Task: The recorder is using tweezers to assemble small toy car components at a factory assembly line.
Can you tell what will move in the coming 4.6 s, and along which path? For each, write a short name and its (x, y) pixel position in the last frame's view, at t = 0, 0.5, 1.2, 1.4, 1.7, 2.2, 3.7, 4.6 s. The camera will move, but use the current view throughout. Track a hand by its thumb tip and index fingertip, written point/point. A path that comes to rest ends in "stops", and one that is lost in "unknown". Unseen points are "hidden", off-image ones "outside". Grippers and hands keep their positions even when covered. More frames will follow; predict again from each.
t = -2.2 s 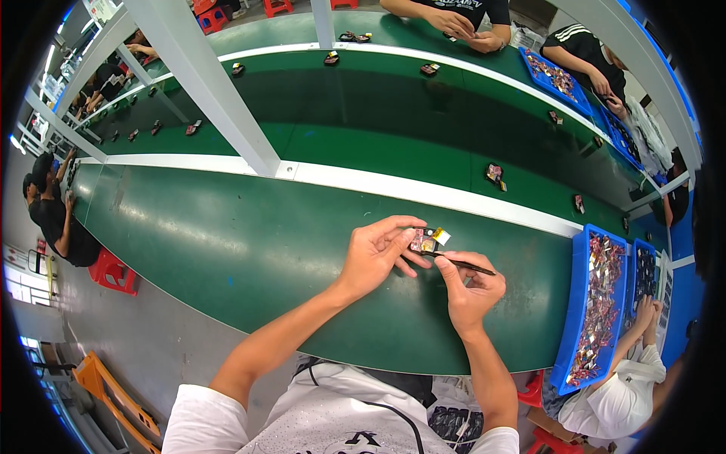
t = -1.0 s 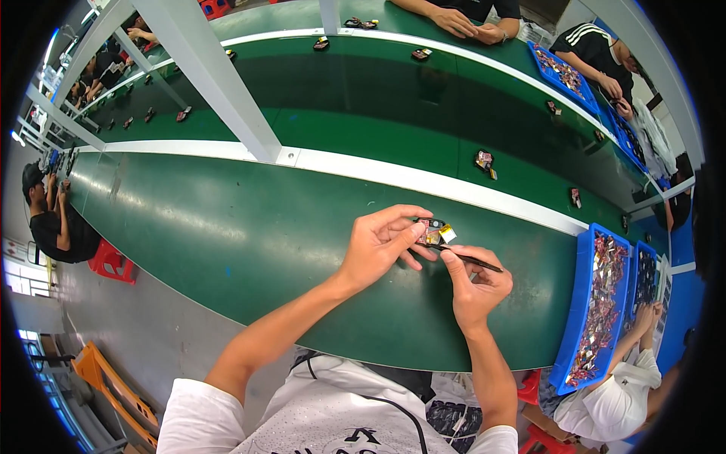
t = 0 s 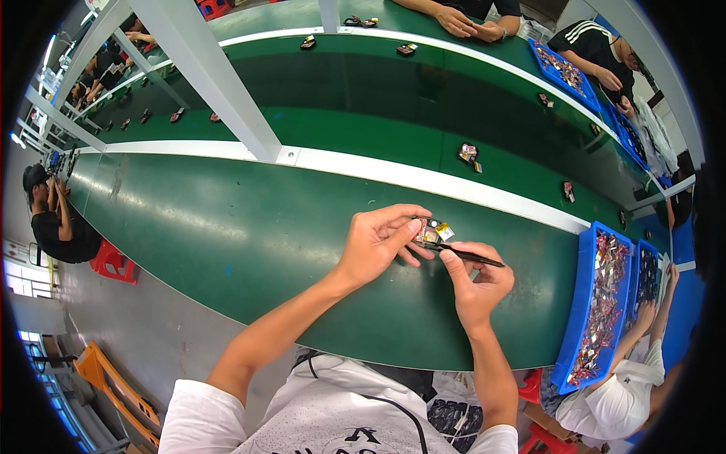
black tweezers: (470, 257) (464, 264) (451, 268) (448, 266) (449, 266) (459, 255) (467, 242) (463, 243)
toy car chassis with battery: (430, 234) (435, 237) (430, 245) (430, 247) (430, 247) (408, 182) (269, 107) (269, 107)
toy car chassis with battery: (467, 154) (467, 154) (467, 154) (467, 154) (467, 154) (467, 154) (421, 228) (425, 237)
left hand: (418, 223)/(429, 214) (419, 227)/(429, 216) (419, 225)/(420, 224) (418, 229)/(418, 228) (417, 229)/(417, 229) (390, 167)/(390, 170) (396, 203)/(398, 200) (415, 225)/(417, 218)
right hand: (447, 250)/(457, 243) (439, 254)/(447, 252) (428, 258)/(433, 258) (427, 257)/(434, 256) (426, 258)/(434, 256) (440, 248)/(451, 245) (450, 244)/(458, 235) (443, 242)/(449, 239)

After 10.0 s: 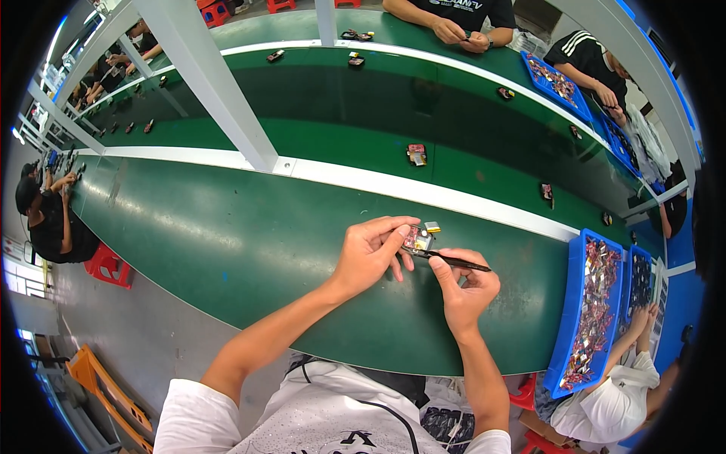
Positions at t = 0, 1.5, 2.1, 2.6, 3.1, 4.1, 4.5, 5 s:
black tweezers: (457, 261) (441, 272) (444, 270) (439, 276) (437, 278) (462, 255) stops
toy car chassis with battery: (419, 239) (418, 246) (424, 252) (426, 258) (424, 257) (413, 160) stops
toy car chassis with battery: (416, 154) (416, 154) (416, 154) (416, 154) (416, 154) (347, 140) (344, 151) (406, 235)
left hand: (406, 229)/(418, 221) (408, 245)/(414, 231) (407, 239)/(412, 229) (410, 239)/(413, 233) (406, 242)/(408, 237) (347, 130)/(348, 125) (337, 141)/(339, 141) (398, 224)/(400, 224)
right hand: (435, 257)/(444, 251) (420, 264)/(426, 263) (422, 261)/(431, 260) (420, 266)/(426, 267) (418, 266)/(420, 268) (445, 248)/(456, 244) (442, 252)/(452, 247) (436, 255)/(443, 249)

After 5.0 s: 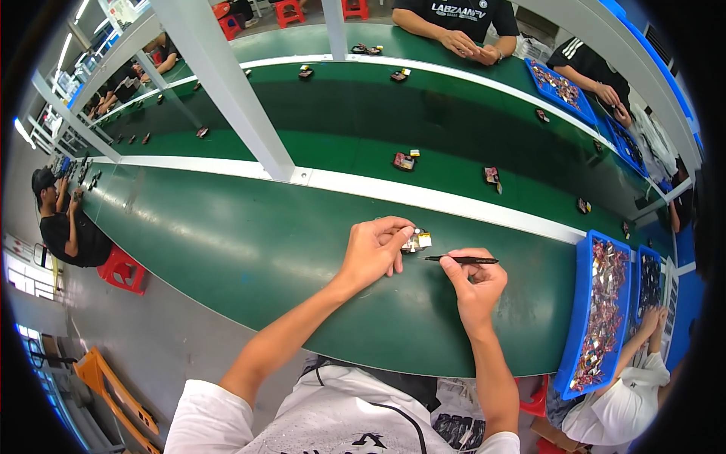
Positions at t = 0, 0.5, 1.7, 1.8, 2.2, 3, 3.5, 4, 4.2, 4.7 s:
black tweezers: (465, 260) (459, 262) (468, 259) (469, 261) (465, 267) (461, 267) (456, 274) (448, 279) (445, 273) (456, 266)
toy car chassis with battery: (415, 239) (421, 244) (425, 242) (425, 241) (420, 239) (424, 239) (421, 240) (426, 247) (427, 246) (370, 115)
left hand: (409, 230)/(411, 231) (418, 243)/(419, 239) (421, 244)/(427, 242) (420, 241)/(429, 242) (419, 243)/(430, 239) (418, 245)/(428, 241) (420, 245)/(428, 241) (422, 248)/(426, 245) (417, 241)/(421, 237) (378, 124)/(372, 124)
right hand: (445, 259)/(452, 254) (442, 260)/(449, 256) (447, 260)/(451, 254) (447, 261)/(452, 257) (443, 264)/(449, 262) (440, 265)/(446, 260) (437, 268)/(443, 265) (433, 270)/(436, 270) (432, 267)/(435, 267) (442, 258)/(451, 257)

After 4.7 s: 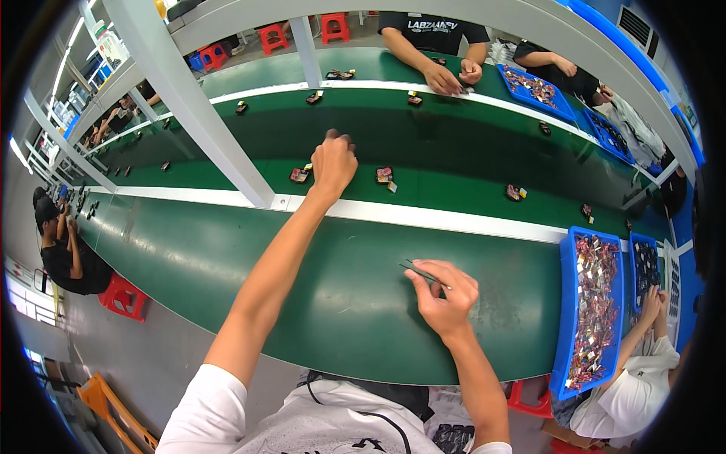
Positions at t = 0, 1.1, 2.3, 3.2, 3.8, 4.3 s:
black tweezers: (427, 276) (437, 268) (437, 264) (442, 266) (439, 273) (439, 272)
toy car chassis with battery: (336, 138) (278, 162) stops
toy car chassis with battery: (385, 176) (390, 263) (397, 264) stops
left hand: (348, 146)/(343, 146) (391, 250)/(392, 251) (399, 257)/(400, 257) (396, 256)/(404, 251) stops

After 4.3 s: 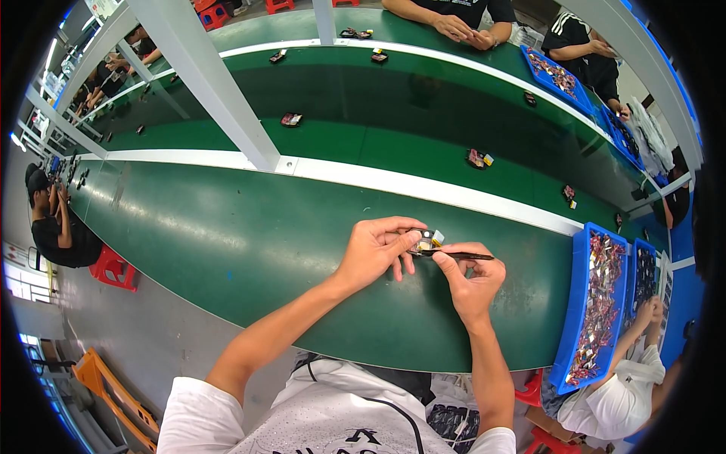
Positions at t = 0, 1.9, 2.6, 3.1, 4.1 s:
black tweezers: (461, 255) (454, 263) (442, 263) (455, 254) (467, 247)
toy car chassis with battery: (427, 242) (424, 241) (419, 239) (353, 113) (336, 121)
toy car chassis with battery: (479, 159) (479, 159) (479, 159) (479, 159) (434, 242)
left hand: (416, 235)/(423, 228) (418, 240)/(423, 228) (410, 232)/(412, 224) (352, 108)/(347, 106) (415, 219)/(416, 219)

